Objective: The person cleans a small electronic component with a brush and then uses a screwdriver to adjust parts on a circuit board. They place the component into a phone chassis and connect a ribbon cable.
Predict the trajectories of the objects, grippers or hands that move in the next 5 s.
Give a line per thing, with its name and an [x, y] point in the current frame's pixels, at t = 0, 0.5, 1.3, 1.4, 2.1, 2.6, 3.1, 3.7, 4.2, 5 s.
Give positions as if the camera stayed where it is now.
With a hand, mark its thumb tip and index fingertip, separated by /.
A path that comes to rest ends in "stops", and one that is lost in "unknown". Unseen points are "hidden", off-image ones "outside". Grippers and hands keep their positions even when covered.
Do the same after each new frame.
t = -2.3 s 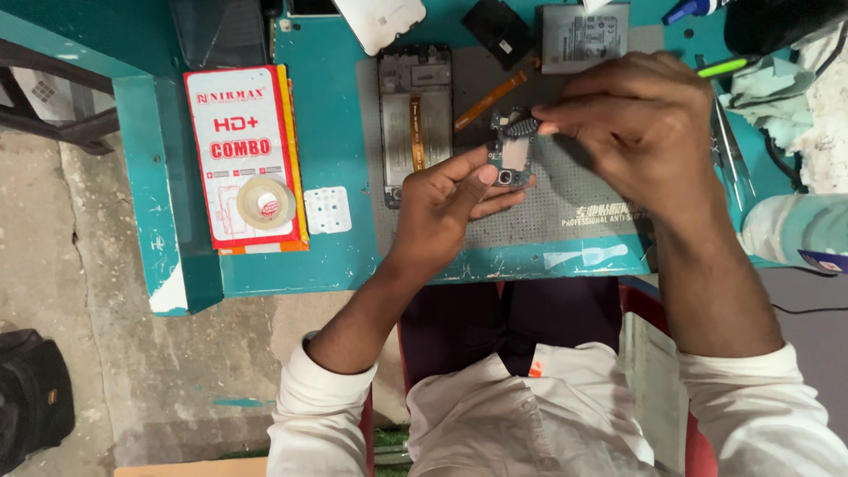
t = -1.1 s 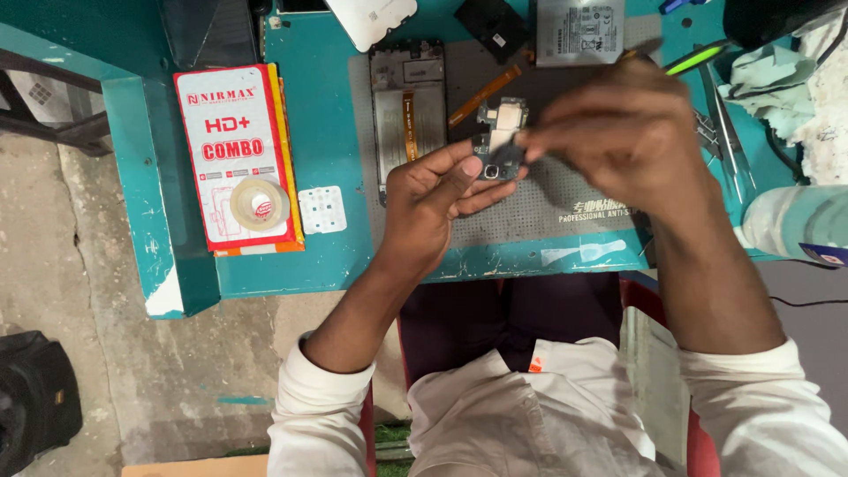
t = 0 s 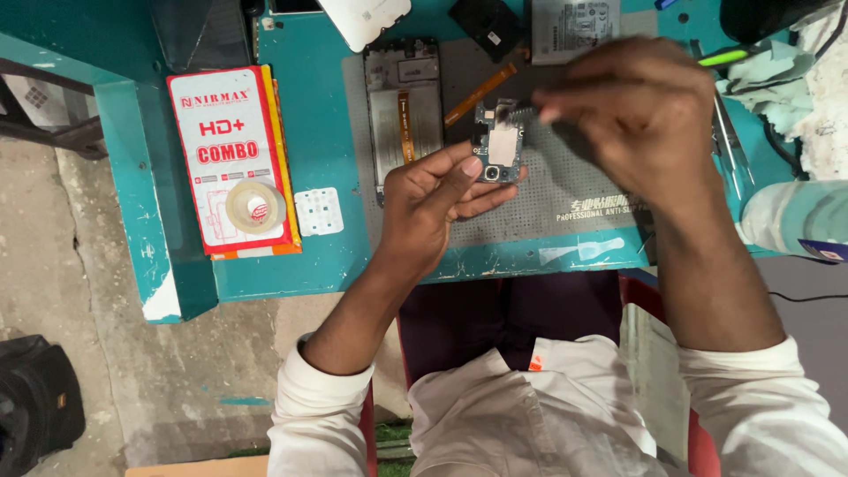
small phone circuit board: [501, 143] [508, 144] [515, 150] [516, 154] [514, 156] [508, 152] [478, 173] [494, 171] stops
black and green toothbrush: [629, 82] [629, 81] [641, 73] [634, 76] [624, 78] [663, 53] [635, 92] [606, 109] [585, 106] [595, 89]
left hand: [469, 161]/[496, 141] [473, 164]/[500, 148] [484, 170]/[510, 157] [485, 171]/[508, 157] [486, 173]/[510, 163] [480, 178]/[500, 151] [467, 164]/[486, 157] [486, 172]/[495, 157] [499, 168]/[503, 161] [488, 158]/[498, 153]
right hand: [561, 100]/[542, 109] [570, 122]/[558, 126] [572, 117]/[561, 116] [572, 137]/[563, 135] [592, 133]/[568, 133] [586, 98]/[585, 85] [577, 143]/[562, 118] [531, 191]/[541, 167] [506, 203]/[522, 147] [506, 172]/[525, 107]

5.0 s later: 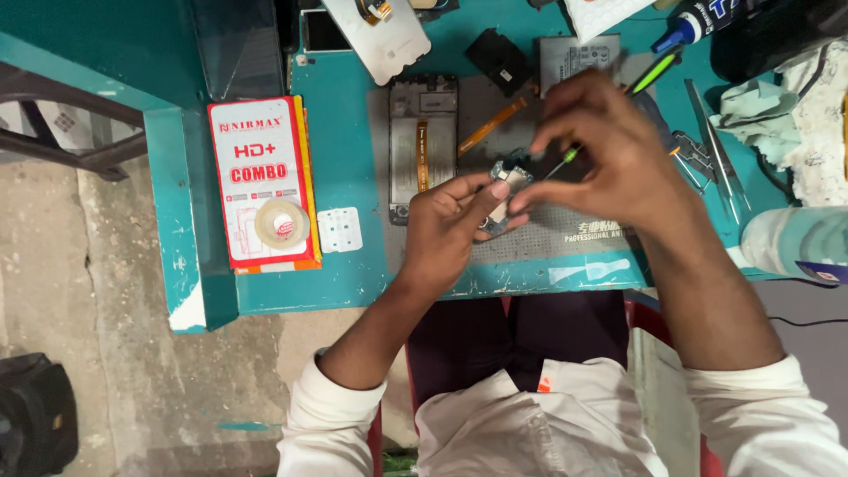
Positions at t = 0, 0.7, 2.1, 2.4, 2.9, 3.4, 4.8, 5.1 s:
black and green toothbrush: [599, 129] [604, 120] [638, 109] [608, 125] [601, 139] [605, 127] [592, 143] [623, 126]
right hand: [517, 200]/[536, 142] [518, 188]/[551, 117] [534, 177]/[587, 106] [523, 205]/[559, 141] [522, 220]/[546, 145] [525, 209]/[553, 123] [507, 232]/[527, 166] [528, 205]/[559, 137]

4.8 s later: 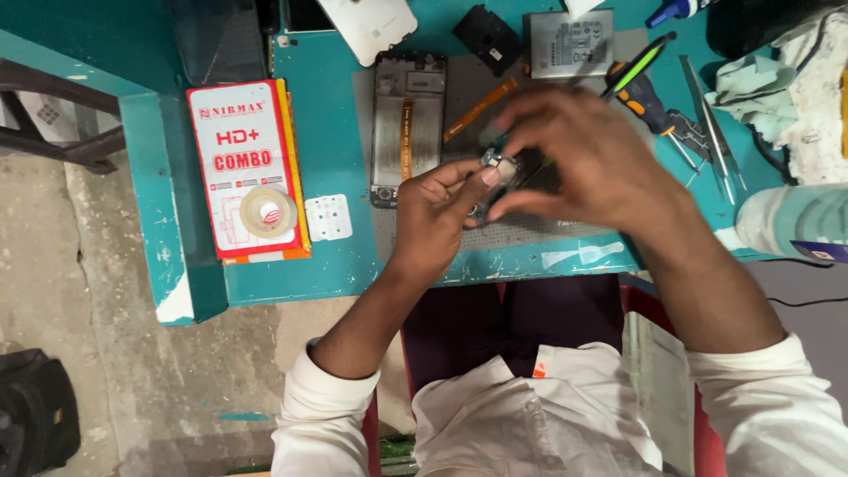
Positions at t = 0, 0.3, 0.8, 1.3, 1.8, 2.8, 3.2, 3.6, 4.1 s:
black and green toothbrush: [583, 122] [614, 104] [645, 96] [661, 115] [761, 105] [757, 123] [647, 137] [615, 132] [589, 120]
black and orange screwdriver: [660, 125] [660, 125] [656, 135] [652, 143] [649, 151] [652, 129] [675, 110] stops
right hand: [498, 217]/[516, 148] [518, 188]/[548, 116] [551, 146]/[613, 78] [605, 125]/[597, 130] outside/[790, 115] outside/[755, 140] [582, 177]/[606, 148] [530, 212]/[546, 178] [523, 215]/[534, 177]

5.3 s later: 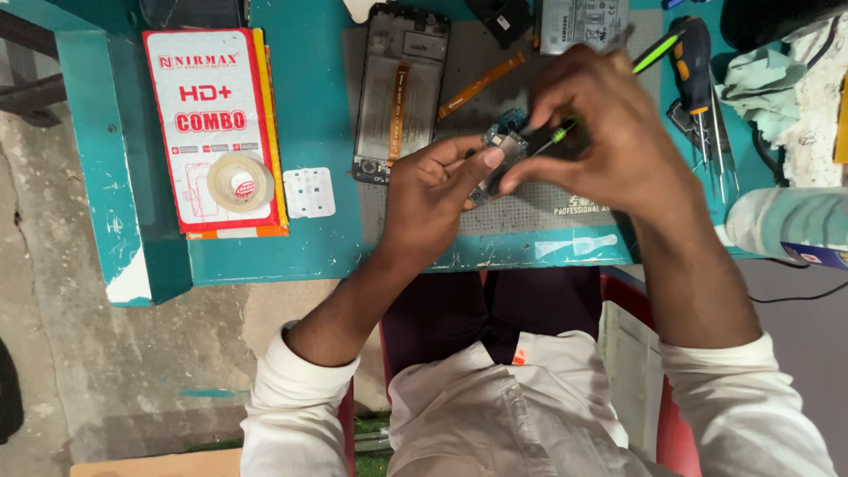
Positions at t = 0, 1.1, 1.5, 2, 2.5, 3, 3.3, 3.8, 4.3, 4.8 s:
black and green toothbrush: [586, 111] [632, 93] [627, 91] [614, 99] [612, 98] [603, 103] [610, 100] [608, 92] [601, 112] [601, 117]
right hand: [503, 194]/[538, 117] [542, 161]/[600, 75] [536, 172]/[587, 81] [534, 188]/[575, 103] [535, 184]/[584, 94] [523, 189]/[569, 99] [529, 180]/[575, 94] [521, 173]/[575, 84] [519, 193]/[557, 106] [524, 196]/[562, 112]

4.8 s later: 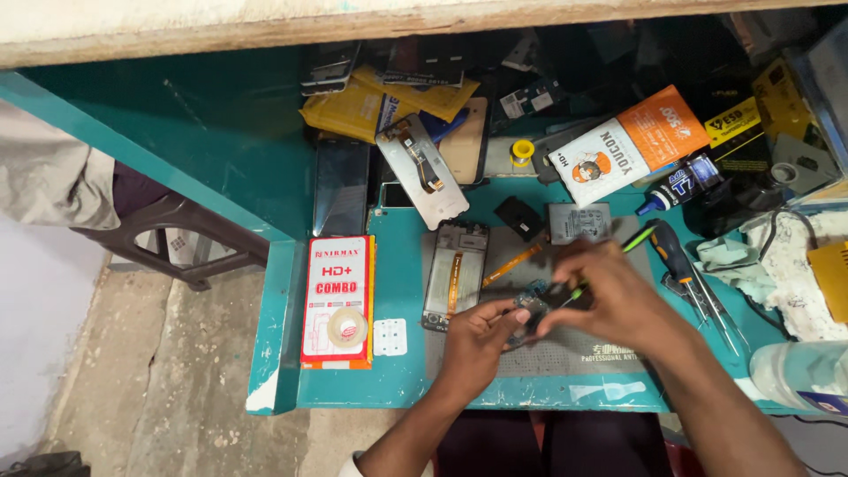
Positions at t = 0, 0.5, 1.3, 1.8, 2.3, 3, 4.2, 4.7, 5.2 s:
small phone circuit board: [525, 318] [525, 318] [525, 315] [526, 310] [524, 313] [529, 314] [531, 316] [526, 311] [506, 293]
black and green toothbrush: [591, 280] [585, 282] [600, 273] [587, 275] [579, 275] [590, 267] [587, 273] [572, 278] [595, 262]
left hand: [523, 314]/[529, 307] [524, 316]/[531, 307] [521, 313]/[527, 303] [521, 312]/[525, 305] [520, 309]/[525, 299] [527, 313]/[531, 305] [525, 315]/[531, 308] [521, 309]/[526, 300] [498, 288]/[510, 282]
right hand: [547, 334]/[565, 276] [539, 337]/[555, 282] [546, 329]/[562, 272] [541, 328]/[557, 272] [539, 332]/[549, 273] [547, 334]/[557, 268] [541, 328]/[554, 265] [525, 338]/[540, 267] [550, 294]/[575, 260]

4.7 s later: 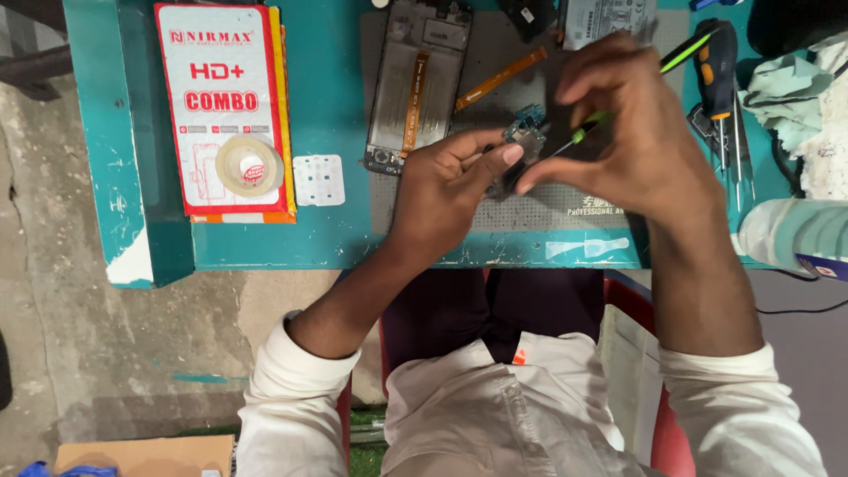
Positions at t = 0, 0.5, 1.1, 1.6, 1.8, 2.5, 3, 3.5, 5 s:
small phone circuit board: [518, 156] [495, 129] [471, 115] [488, 116] [488, 117] [484, 114] [486, 118] [486, 122] [510, 152]
black and green toothbrush: [607, 111] [652, 85] [607, 137] [659, 100] [687, 68] [641, 96] [646, 100] [655, 101] [728, 46]
left hand: [512, 155]/[519, 140] [486, 122]/[501, 111] [452, 106]/[481, 72] [481, 128]/[505, 132] [480, 124]/[506, 126] [471, 123]/[492, 143] [478, 122]/[491, 150] [486, 123]/[496, 151] [517, 164]/[506, 95]
right hand: [513, 197]/[561, 90] [559, 133]/[614, 80] [500, 155]/[515, 135] [534, 148]/[555, 90] [551, 140]/[569, 62] [525, 137]/[548, 115] [528, 130]/[553, 118] [547, 152]/[564, 130] [530, 137]/[524, 117]

